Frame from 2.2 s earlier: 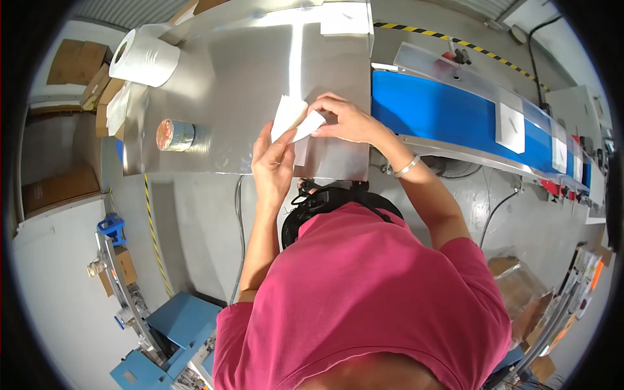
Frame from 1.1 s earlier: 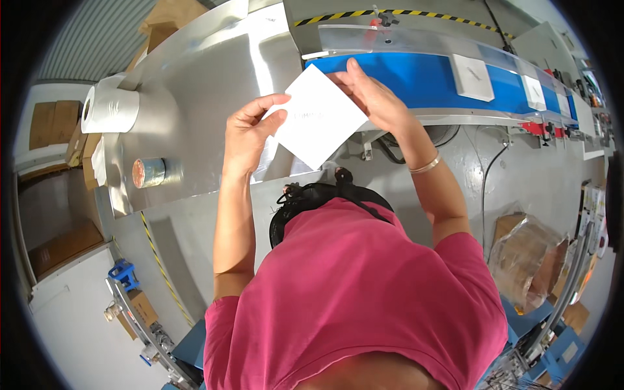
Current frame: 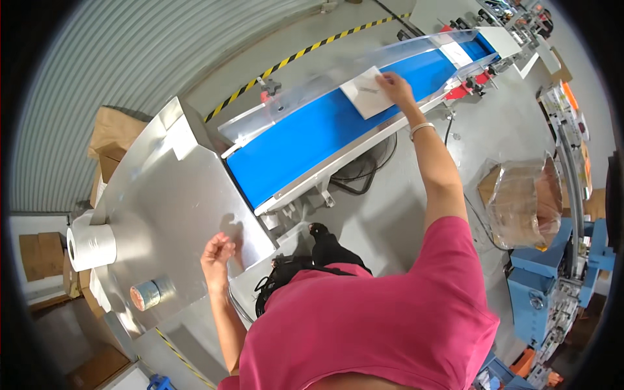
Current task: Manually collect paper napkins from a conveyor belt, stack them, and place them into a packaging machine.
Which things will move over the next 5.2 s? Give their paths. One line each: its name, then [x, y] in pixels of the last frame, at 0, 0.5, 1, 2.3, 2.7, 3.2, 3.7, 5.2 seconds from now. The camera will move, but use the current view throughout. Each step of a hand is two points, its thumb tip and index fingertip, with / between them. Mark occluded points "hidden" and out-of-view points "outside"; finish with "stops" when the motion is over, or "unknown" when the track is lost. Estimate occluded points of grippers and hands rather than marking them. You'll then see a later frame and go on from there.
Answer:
gold-topped can: hidden hidden hidden outside outside outside outside [457, 361]
small white napkin stack: [369, 93] [423, 67] hidden hidden hidden hidden hidden hidden
left hand: [228, 245]/[223, 234] [255, 240]/[254, 231] [303, 334]/[315, 324] [263, 325]/[274, 322] [272, 308]/[277, 300] [361, 381]/[367, 376] [420, 388]/outside outside/[441, 374]
right hand: [376, 78]/[381, 77] [385, 174]/[396, 171] [287, 264]/[288, 260] [265, 278]/[267, 273] [318, 336]/[321, 333] outside/[385, 387] outside outside

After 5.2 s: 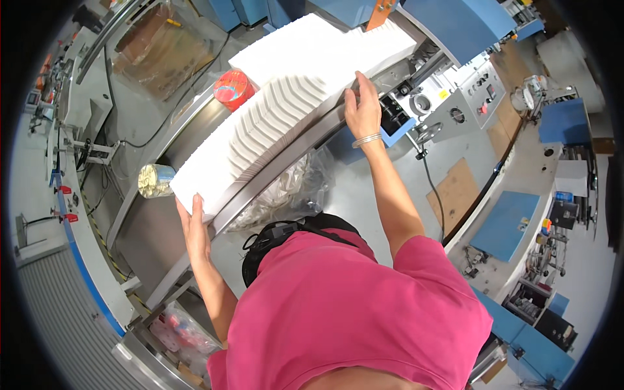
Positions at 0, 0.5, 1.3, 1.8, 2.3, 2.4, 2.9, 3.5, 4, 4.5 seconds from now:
long row of white napkins: [263, 132] [259, 129] [249, 138] [226, 157] [176, 198] [173, 197] [189, 186] [195, 176] stops
gold-topped can: [156, 180] [156, 180] [156, 180] [156, 180] [156, 180] [156, 180] [146, 181] [269, 107] [296, 98] [297, 97]
left hand: [195, 195]/[182, 187] [195, 199]/[181, 192] [194, 193]/[193, 189] [192, 205]/[186, 195] [154, 256]/[151, 250] [155, 255]/[151, 249] [159, 250]/[151, 242] stops
right hand: [350, 93]/[359, 74] [349, 94]/[353, 78] [326, 89]/[347, 82] [300, 118]/[311, 92] [208, 162]/[219, 119] [215, 156]/[227, 114] [151, 193]/[147, 159] [254, 125]/[271, 82] [287, 115]/[309, 76] [295, 114]/[307, 74]

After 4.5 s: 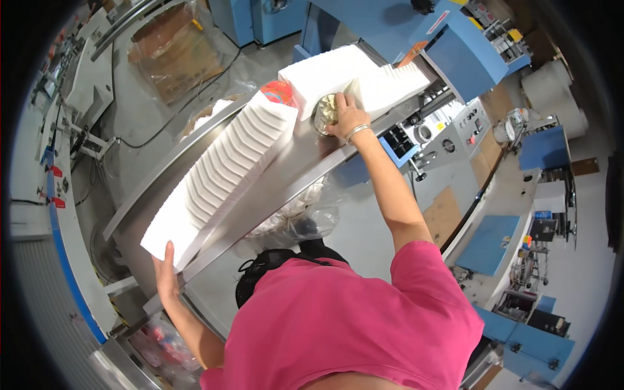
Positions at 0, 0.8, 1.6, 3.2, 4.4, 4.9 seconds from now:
long row of white napkins: [224, 175] [217, 184] [200, 211] [143, 377] [136, 376] [135, 384]
gold-topped can: [329, 115] [346, 103] [346, 103] hidden hidden hidden
left hand: [169, 244]/[156, 238] [167, 242]/[158, 238] [144, 245]/[149, 243] outside [111, 345]/[110, 329] [114, 348]/[109, 342]
right hand: [326, 130]/[341, 96] [288, 101]/[296, 91] [262, 141]/[271, 144] [115, 353]/[116, 345] outside [105, 345]/[108, 356]

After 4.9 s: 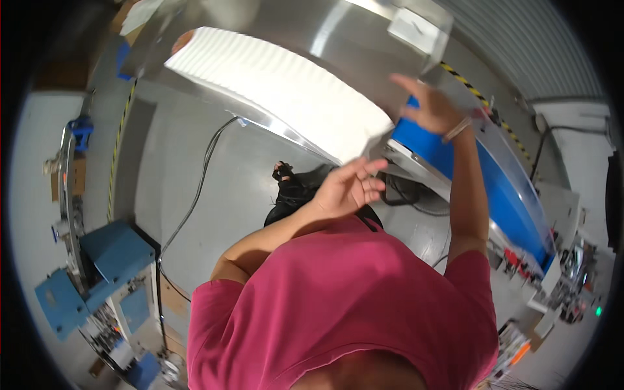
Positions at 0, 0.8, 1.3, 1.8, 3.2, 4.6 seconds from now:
small white napkin stack: hidden [394, 136] [412, 144] [494, 182] [494, 182] hidden
small white napkin stack: hidden hidden hidden [357, 131] [522, 223] [522, 223]
small white napkin stack: hidden hidden hidden hidden [467, 155] [554, 227]
left hand: [359, 157]/[376, 161] [363, 149]/[375, 131] [357, 143]/[358, 124] [352, 144]/[362, 134] [340, 129]/[350, 112] [336, 130]/[348, 116]
right hand: [403, 109]/[394, 77] [385, 143]/[395, 113] [424, 129]/[422, 129] [407, 154]/[417, 125] [475, 154]/[485, 159] [364, 132]/[364, 104]

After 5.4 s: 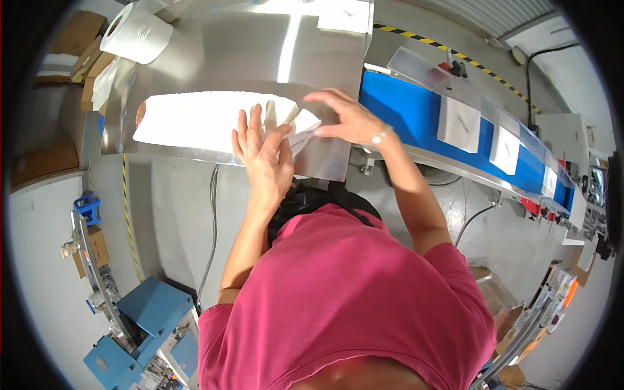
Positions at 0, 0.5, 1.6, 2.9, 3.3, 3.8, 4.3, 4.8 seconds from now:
small white napkin stack: [304, 125] [417, 112] [523, 160] [523, 160] hidden hidden hidden hidden
small white napkin stack: hidden hidden [276, 114] [525, 151] stops
small white napkin stack: hidden hidden hidden [258, 108] [395, 97] [512, 144] stops
small white napkin stack: hidden hidden hidden hidden hidden [259, 116] [411, 108] [472, 131]
left hand: [282, 143]/[286, 125] [273, 136]/[273, 119] [265, 139]/[270, 123] [247, 129]/[237, 108] [240, 131]/[239, 114] [256, 133]/[248, 110] [236, 127]/[235, 112] [234, 127]/[222, 108]
right hand: [317, 132]/[310, 105] [429, 103]/[447, 102] [306, 125]/[302, 97] [301, 121]/[304, 113] [412, 96]/[427, 101] [283, 124]/[278, 104] [422, 95]/[447, 89] [281, 118]/[278, 100]

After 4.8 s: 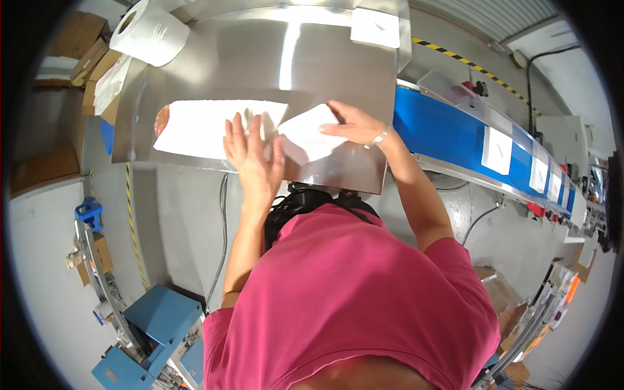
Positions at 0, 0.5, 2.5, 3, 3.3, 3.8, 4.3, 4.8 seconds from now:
small white napkin stack: [312, 134] [550, 198] [550, 198] [550, 198] hidden hidden hidden hidden
small white napkin stack: hidden hidden [217, 149] [377, 119] [444, 125] [492, 166] stops
small white napkin stack: hidden hidden hidden hidden hidden [269, 134] [439, 123] [480, 142]
left hand: [274, 139]/[262, 118] [270, 143]/[272, 129] [257, 142]/[257, 127] [238, 137]/[235, 119] [242, 138]/[242, 123] [249, 138]/[236, 118] [234, 137]/[235, 122] [236, 135]/[230, 124]
right hand: [321, 131]/[314, 111] [405, 112]/[419, 92] [286, 127]/[279, 105] [396, 108]/[409, 96] [442, 108]/[462, 96] [294, 128]/[289, 111] [432, 109]/[451, 98] [281, 126]/[277, 111]

